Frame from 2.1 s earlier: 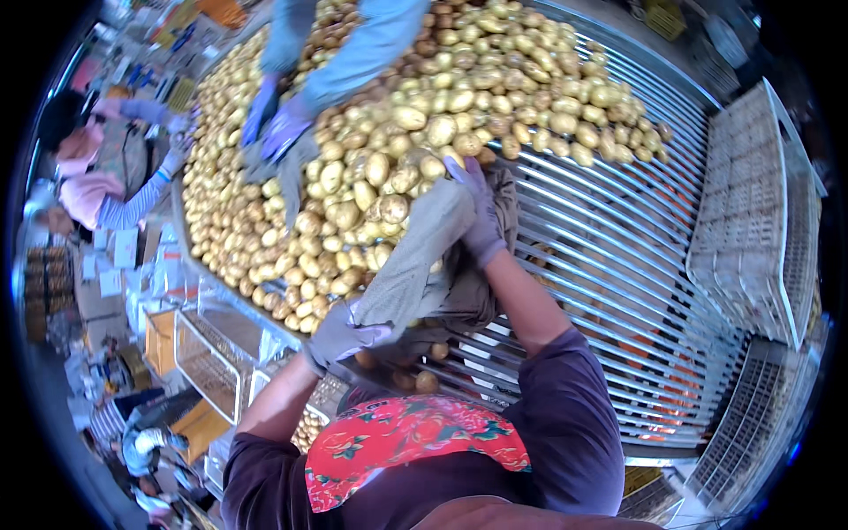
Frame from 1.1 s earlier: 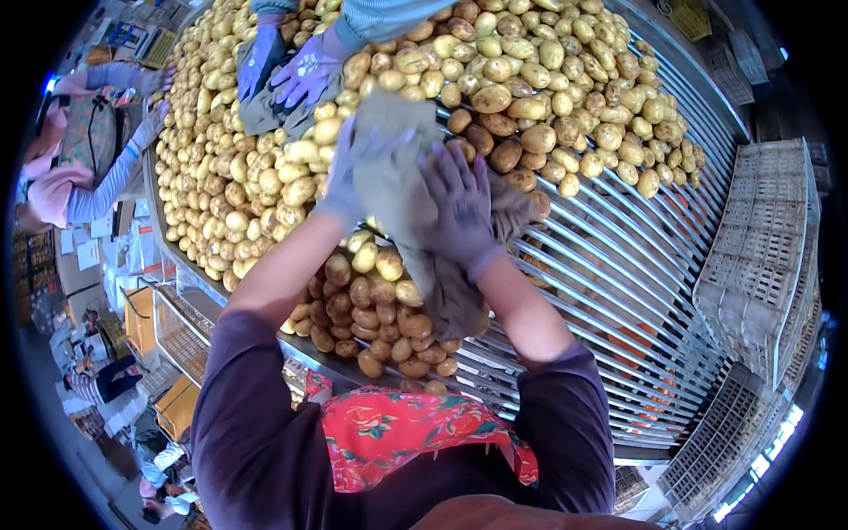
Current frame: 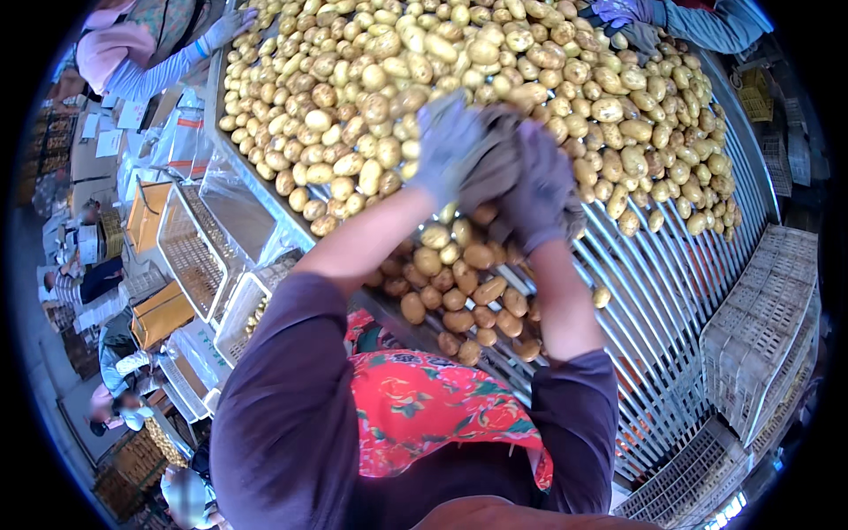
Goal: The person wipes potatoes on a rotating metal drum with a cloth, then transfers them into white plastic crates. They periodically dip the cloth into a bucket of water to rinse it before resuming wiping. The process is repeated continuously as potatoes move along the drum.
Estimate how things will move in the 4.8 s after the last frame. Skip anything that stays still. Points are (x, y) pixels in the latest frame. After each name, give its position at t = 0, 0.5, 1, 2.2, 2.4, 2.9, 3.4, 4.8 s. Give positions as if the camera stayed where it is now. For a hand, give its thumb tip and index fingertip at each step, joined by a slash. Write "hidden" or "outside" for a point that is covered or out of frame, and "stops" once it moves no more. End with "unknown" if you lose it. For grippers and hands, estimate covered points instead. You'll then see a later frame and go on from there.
gray-brown wiping cloth: (496, 162) (408, 178) (405, 206) hidden outside outside outside (520, 520)
left hand: (484, 154)/(493, 122) (389, 145)/(375, 102) (375, 225)/(380, 197) outside outside outside outside (537, 496)/(523, 502)
right hand: (510, 175)/(525, 125) (398, 199)/(386, 168) (443, 249)/(430, 218) unknown

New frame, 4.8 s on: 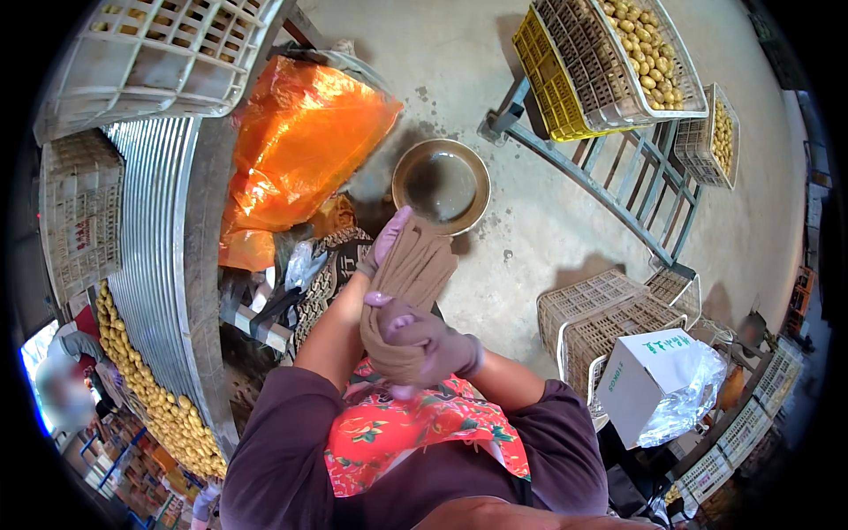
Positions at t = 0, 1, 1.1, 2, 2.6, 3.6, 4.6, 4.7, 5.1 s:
gray-brown wiping cloth: (411, 285) (457, 221) (451, 221) (459, 205) (457, 204) (465, 218) (455, 192) (450, 191) (433, 186)
left hand: (409, 209)/(443, 227) (460, 255)/(467, 235) (460, 265)/(462, 239) (475, 231)/(448, 198) (433, 188)/(495, 194) (440, 204)/(482, 217) (419, 179)/(440, 186) (435, 189)/(457, 199) (390, 177)/(397, 164)
right hand: (397, 396)/(390, 348) (494, 215)/(470, 189) (480, 198)/(458, 171) (448, 176)/(465, 160) (499, 150)/(462, 127) (516, 166)/(501, 160) (469, 147)/(470, 137) (456, 164)/(454, 143) (457, 182)/(471, 161)

